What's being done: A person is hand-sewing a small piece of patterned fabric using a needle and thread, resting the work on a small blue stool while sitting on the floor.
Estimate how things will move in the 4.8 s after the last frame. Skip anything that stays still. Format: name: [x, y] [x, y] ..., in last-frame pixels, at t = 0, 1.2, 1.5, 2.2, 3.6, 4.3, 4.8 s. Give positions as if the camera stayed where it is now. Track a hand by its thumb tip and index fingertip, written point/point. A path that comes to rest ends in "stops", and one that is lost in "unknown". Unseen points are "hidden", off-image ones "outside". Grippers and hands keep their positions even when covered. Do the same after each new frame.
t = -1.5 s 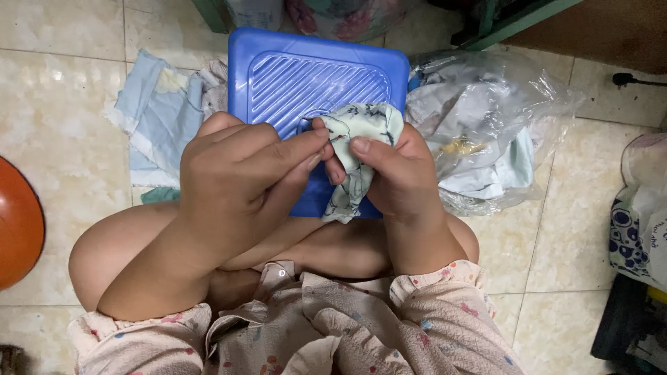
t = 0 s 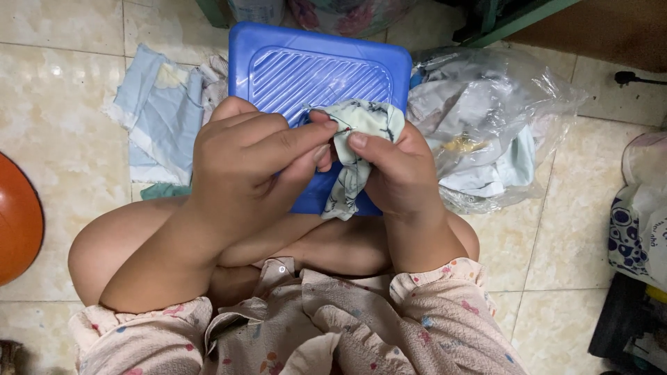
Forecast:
seam ripper with cream handle: [318, 135] [280, 145] [288, 145] [308, 144] [304, 144] [305, 144] [292, 146]
left hand: [319, 143]/[332, 131] [311, 138]/[320, 115] [214, 84]/[211, 51] [303, 149]/[319, 133] [305, 145]/[319, 131] [304, 146]/[319, 134] [311, 141]/[321, 130]
right hand: [355, 142]/[330, 111] [347, 146]/[346, 124] [357, 146]/[359, 122] [359, 144]/[360, 126] [357, 142]/[360, 120] [357, 143]/[360, 123] [354, 145]/[356, 123]

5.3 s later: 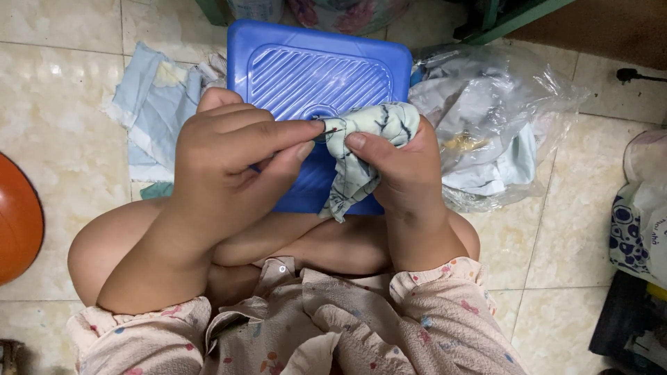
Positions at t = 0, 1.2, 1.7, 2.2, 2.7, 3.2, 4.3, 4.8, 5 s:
seam ripper with cream handle: [304, 142] [312, 141] [239, 141] [314, 144] [315, 144] hidden [305, 147] [314, 143] [313, 142]
left hand: [308, 143]/[320, 131] [311, 144]/[323, 132] [279, 127]/[284, 105] [310, 146]/[324, 132] [312, 149]/[326, 135] [233, 90]/[235, 58] [308, 152]/[323, 138] [309, 149]/[324, 132] [307, 146]/[323, 130]
right hand: [359, 141]/[358, 124] [356, 143]/[354, 124] [351, 148]/[355, 128] [363, 141]/[360, 126] [360, 140]/[363, 120] [354, 150]/[361, 128] [346, 150]/[348, 122] [358, 142]/[361, 120] [358, 142]/[363, 121]

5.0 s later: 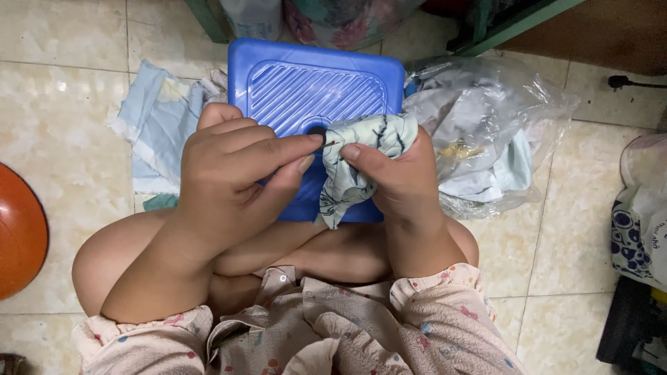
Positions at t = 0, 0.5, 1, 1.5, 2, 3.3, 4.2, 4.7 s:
pale green patterned fabric: [362, 138] [352, 146] [341, 162] [311, 158] [319, 133] [359, 128] stops
seam ripper with cream handle: [310, 154] [286, 157] [296, 154] [249, 154] [246, 140] [308, 155] [307, 151] [306, 148]
left hand: [304, 158]/[319, 144] [308, 158]/[318, 141] [323, 161]/[335, 151] [288, 136]/[283, 133] [284, 125]/[272, 120] [299, 166]/[313, 140] [299, 162]/[310, 137] [298, 158]/[310, 133]
right hand: [354, 153]/[358, 133] [336, 166]/[339, 142] [316, 189]/[313, 169] [314, 200]/[327, 211] [332, 164]/[335, 166] [358, 156]/[358, 162] stops

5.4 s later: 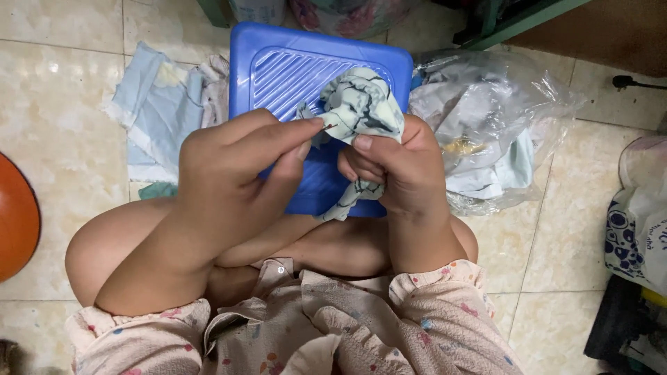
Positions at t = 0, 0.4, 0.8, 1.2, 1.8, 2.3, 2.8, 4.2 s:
seam ripper with cream handle: [310, 139] [309, 134] [253, 137] [311, 141] [311, 136] [230, 147] [312, 139] [314, 138]
left hand: [299, 148]/[319, 123] [299, 146]/[316, 121] [279, 112]/[291, 86] [297, 151]/[317, 128] [303, 143]/[319, 122] [261, 116]/[278, 89] [303, 145]/[320, 126] [304, 144]/[319, 127]
right hand: [364, 142]/[371, 150] [361, 142]/[368, 155] [356, 148]/[358, 153] [363, 143]/[370, 156] stops

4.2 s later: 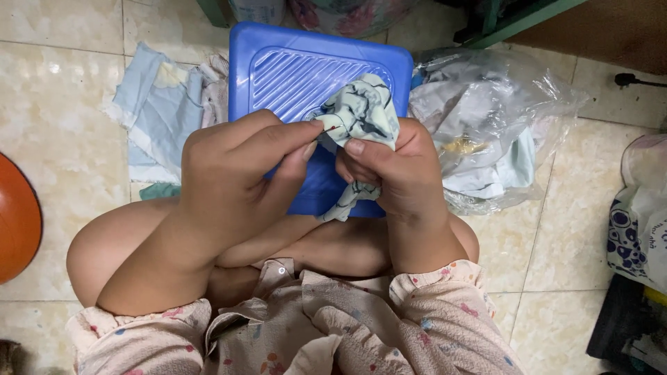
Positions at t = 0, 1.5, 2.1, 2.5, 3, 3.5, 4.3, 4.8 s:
seam ripper with cream handle: [314, 140] [318, 144] [315, 144] [287, 152] [284, 167] [307, 150] [255, 168] [317, 151]
right hand: [356, 146]/[365, 158] [356, 146]/[366, 162] [353, 148]/[361, 160] [345, 154]/[343, 150] [357, 151]/[333, 135] [352, 152]/[337, 141] [348, 159]/[324, 135] [351, 153]/[348, 155]

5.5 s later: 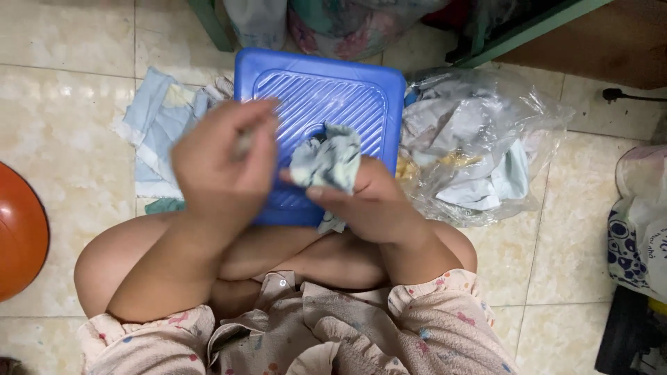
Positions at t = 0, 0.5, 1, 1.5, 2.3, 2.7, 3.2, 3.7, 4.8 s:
pale green patterned fabric: [327, 161] [328, 169] [321, 155] [352, 138] [360, 147] [359, 146] [353, 147] [358, 143] [359, 143]
seam ripper with cream handle: [244, 143] [289, 160] [270, 151] [305, 147] hidden hidden hidden hidden hidden
left hand: [268, 124]/[271, 106] [310, 172]/[311, 175] [296, 153]/[285, 143] [303, 156]/[314, 125] [304, 175]/[321, 153] [304, 174]/[319, 150] [221, 92]/[220, 60] [301, 171]/[322, 149] [303, 172]/[324, 152]
right hand: [313, 196]/[295, 175] [311, 200]/[307, 202] [321, 182]/[313, 165] [348, 155]/[343, 144] [355, 167]/[354, 161] [354, 165]/[353, 159] [351, 168]/[348, 160] [354, 162]/[353, 156] [353, 163]/[351, 153]

